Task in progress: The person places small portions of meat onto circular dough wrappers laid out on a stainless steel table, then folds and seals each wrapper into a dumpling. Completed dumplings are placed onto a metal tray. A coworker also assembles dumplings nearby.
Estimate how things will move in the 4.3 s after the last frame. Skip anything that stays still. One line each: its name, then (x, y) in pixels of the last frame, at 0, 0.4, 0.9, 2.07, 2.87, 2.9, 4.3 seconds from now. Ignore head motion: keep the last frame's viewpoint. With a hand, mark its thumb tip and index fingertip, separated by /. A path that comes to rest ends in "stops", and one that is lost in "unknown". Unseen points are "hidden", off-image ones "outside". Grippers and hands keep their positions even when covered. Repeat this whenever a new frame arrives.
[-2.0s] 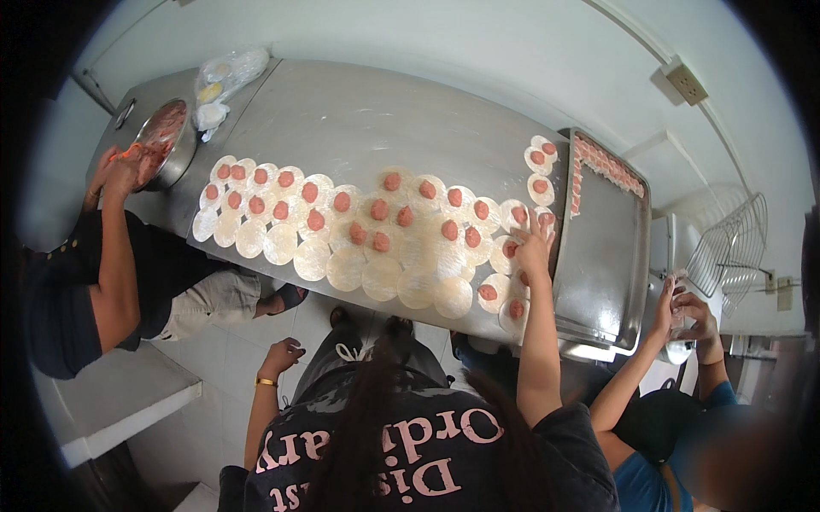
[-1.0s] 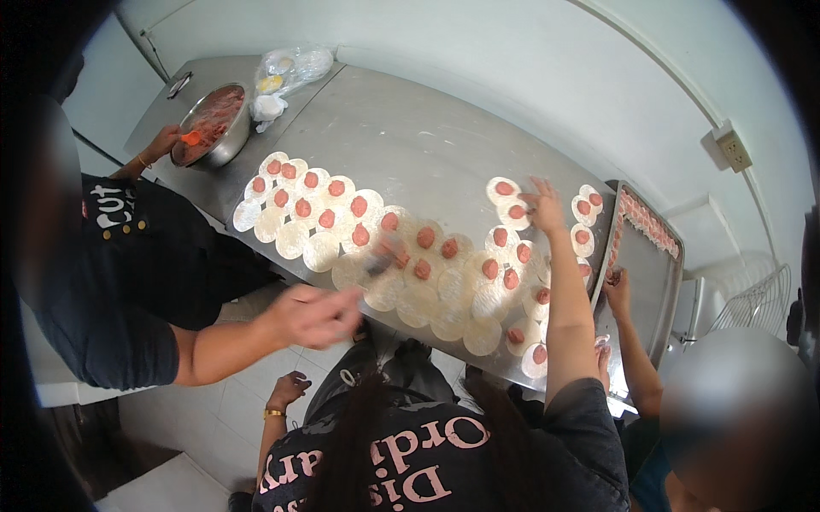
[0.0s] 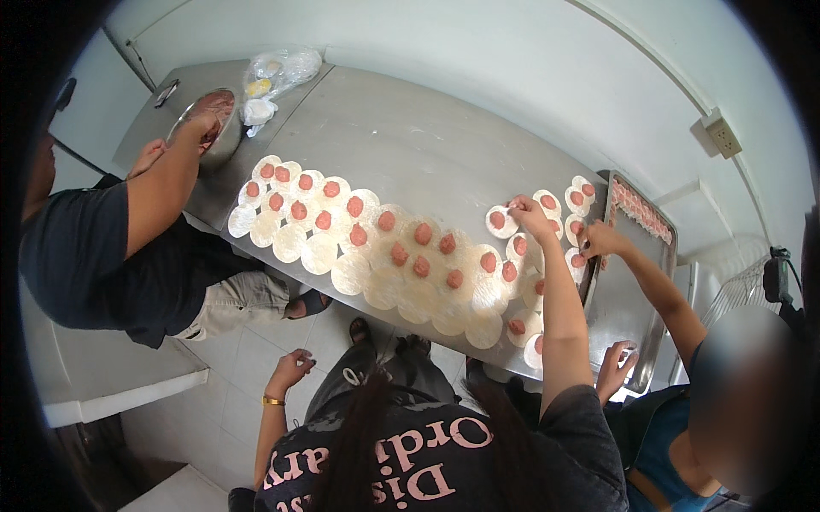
meat-filled dough wrapper: (498, 220) (474, 218) (467, 319) (475, 336) (477, 353) (476, 353) (479, 345)
left hand: (313, 362)/(309, 356) (386, 271)/(393, 259) (453, 310)/(461, 302) (464, 338)/(466, 326) (465, 354)/(468, 340) stops
right hand: (509, 213)/(508, 207) (492, 214)/(490, 206) (479, 329)/(482, 320) (479, 344)/(485, 328) (480, 358)/(483, 347) (479, 358)/(482, 348) (485, 355)/(488, 337)

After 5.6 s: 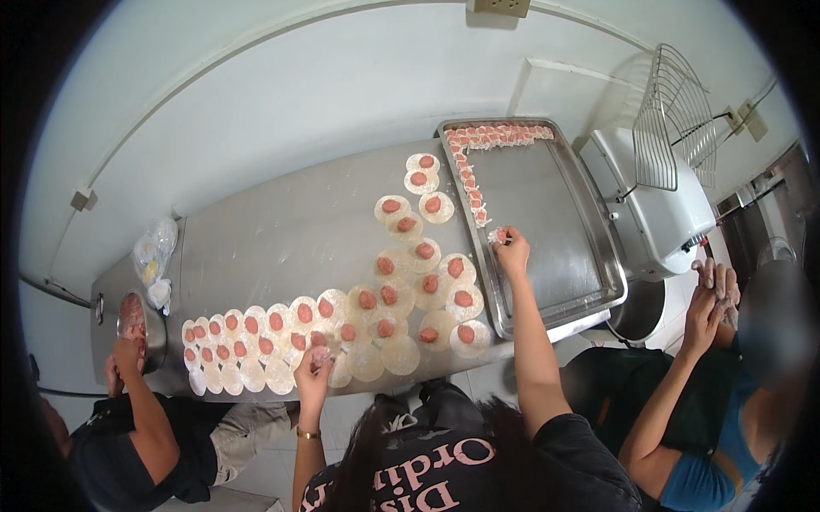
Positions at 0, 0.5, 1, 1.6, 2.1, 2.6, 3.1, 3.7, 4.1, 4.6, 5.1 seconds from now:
meat-filled dough wrapper: (497, 237) (546, 158) (542, 143) (544, 147) (542, 144) hidden hidden hidden hidden hidden hidden
meat-filled dough wrapper: (190, 334) (190, 334) (190, 334) (190, 334) (190, 334) (190, 334) (190, 334) (192, 294) (241, 354) (336, 386) (342, 381)
left hand: (329, 362)/(325, 350) (295, 421)/(291, 415) (302, 422)/(296, 414) (319, 411)/(314, 402) (324, 403)/(315, 402) (307, 423)/(300, 418) (292, 472)/(289, 470) (292, 480)/(290, 476) (265, 379)/(271, 368) (335, 377)/(341, 368) (346, 376)/(348, 365)
right hand: (498, 242)/(503, 230) (543, 161)/(549, 156) (541, 148)/(542, 138) (537, 151)/(541, 144) (538, 140)/(544, 134) (347, 245)/(338, 239) (223, 297)/(219, 293) (209, 276)/(209, 274) (281, 328)/(273, 324) (366, 372)/(364, 364) (371, 376)/(367, 366)

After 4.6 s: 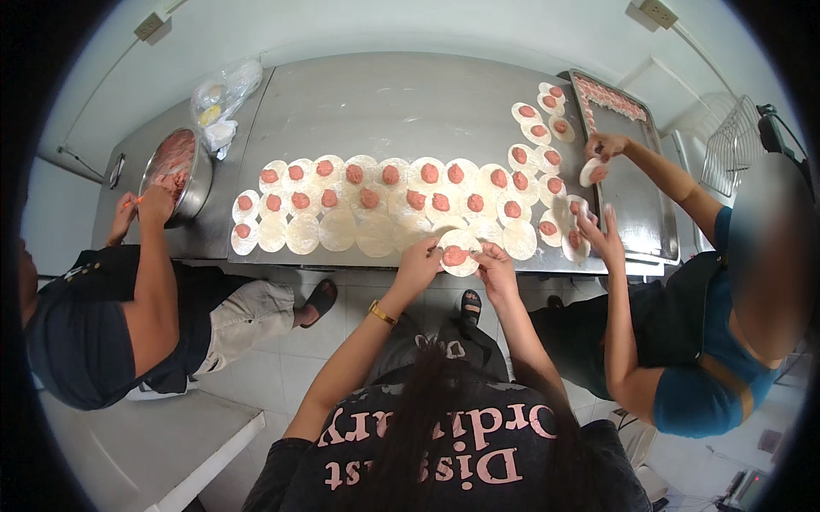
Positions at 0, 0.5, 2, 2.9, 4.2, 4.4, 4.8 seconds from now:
meat-filled dough wrapper: (456, 253) (466, 248) (496, 254) (494, 257) (652, 148) (650, 128) (642, 117)
left hand: (440, 251)/(444, 244) (455, 251)/(457, 241) (485, 267)/(482, 252) (485, 266)/(480, 252) (388, 251)/(384, 244) (366, 284)/(360, 279) (394, 281)/(387, 272)
right hand: (475, 252)/(473, 244) (478, 257)/(476, 246) (500, 264)/(497, 246) (502, 266)/(498, 247) (641, 153)/(644, 149) (642, 137)/(642, 133) (634, 125)/(634, 119)

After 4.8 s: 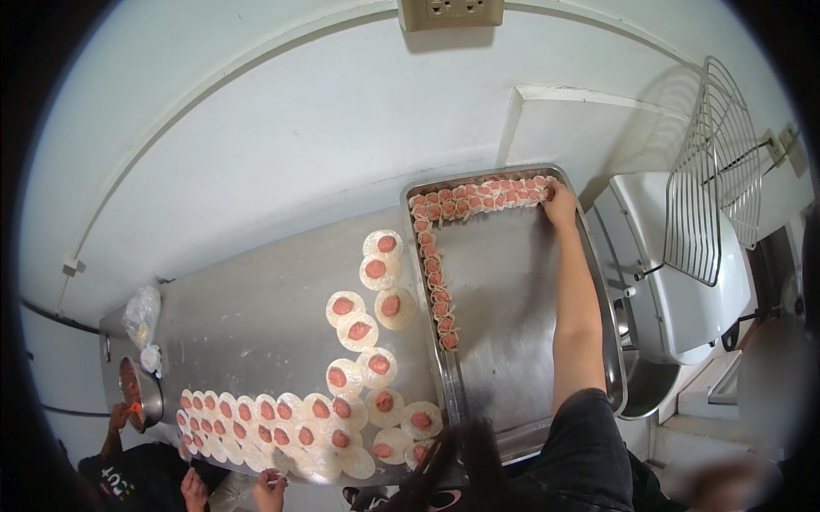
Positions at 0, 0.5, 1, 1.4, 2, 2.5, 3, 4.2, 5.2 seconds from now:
stack of round dough wrappers: (150, 358) (150, 358) (150, 358) (150, 358) (155, 351) (158, 353) outside outside outside
white wrapping sheet: (150, 358) (150, 358) (150, 358) (150, 358) (156, 349) (162, 348) outside outside outside
left hand: (281, 482)/(276, 475) (295, 485)/(289, 479) (303, 506)/(297, 503) outside outside (242, 507)/(243, 502) outside/(252, 502) outside outside
right hand: (549, 197)/(548, 186) (551, 196)/(561, 184) (471, 164)/(474, 144) (218, 326)/(211, 307) (168, 358)/(155, 340) (167, 348)/(168, 333) outside/(272, 505) outside outside

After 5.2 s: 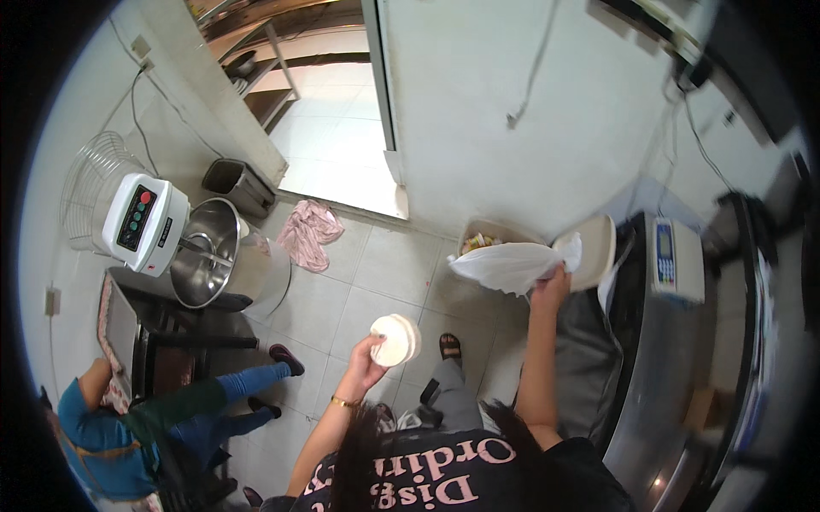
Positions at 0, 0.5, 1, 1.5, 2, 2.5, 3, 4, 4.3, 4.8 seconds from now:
meat-filled dough wrapper: (144, 494) (144, 494) (144, 494) (144, 494) (144, 494) (144, 494) (144, 494) (120, 406) (121, 399) (121, 399)
meat-filled dough wrapper: (141, 486) (141, 486) (141, 486) (141, 486) (141, 486) (141, 486) (141, 486) (128, 404) stops
stack of round dough wrappers: (395, 340) (338, 366) outside outside outside outside outside outside outside outside
white wrapping sheet: (515, 266) (484, 254) hidden hidden hidden hidden hidden hidden hidden hidden
left hand: (379, 340)/(390, 330) (331, 359)/(340, 348) (286, 506)/(280, 487) outside outside outside outside outside outside outside
right hand: (559, 264)/(558, 257) (487, 231)/(491, 227) (275, 453)/(267, 445) outside outside outside (137, 468)/(135, 472) (130, 398)/(125, 398) (124, 382)/(118, 380) (137, 374)/(132, 371)

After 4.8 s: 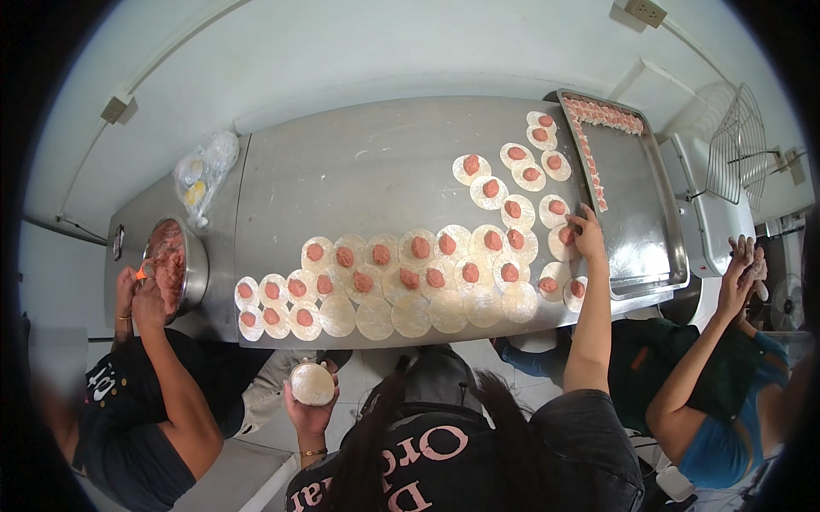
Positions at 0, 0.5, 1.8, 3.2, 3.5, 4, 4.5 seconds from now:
meat-filled dough wrapper: (530, 174) (530, 174) hidden (540, 189) stops
meat-filled dough wrapper: (471, 165) (471, 165) (465, 152) (506, 114) stops
meat-filled dough wrapper: (491, 188) (491, 188) (485, 167) (512, 131) stops
meat-filled dough wrapper: (315, 252) (315, 252) (315, 252) (315, 252) (315, 252) (315, 252) (347, 213)
meat-filled dough wrapper: (345, 257) (345, 257) (345, 257) (345, 257) (345, 257) (345, 257) (370, 225)
stack of round dough wrappers: (311, 384) (310, 395) (338, 424) (333, 397) (334, 397) (318, 391) (312, 404)
left hand: (283, 381)/(305, 363) (281, 394)/(302, 374) (311, 421)/(327, 405) (307, 392)/(328, 378) (309, 390)/(329, 375) (287, 392)/(307, 367) (282, 406)/(300, 379)
right hand: (576, 234)/(568, 216) (548, 213)/(541, 199) (492, 158)/(481, 148) (558, 191)/(545, 175) (514, 191)/(505, 173) (348, 236)/(330, 230) (391, 211)/(372, 206)

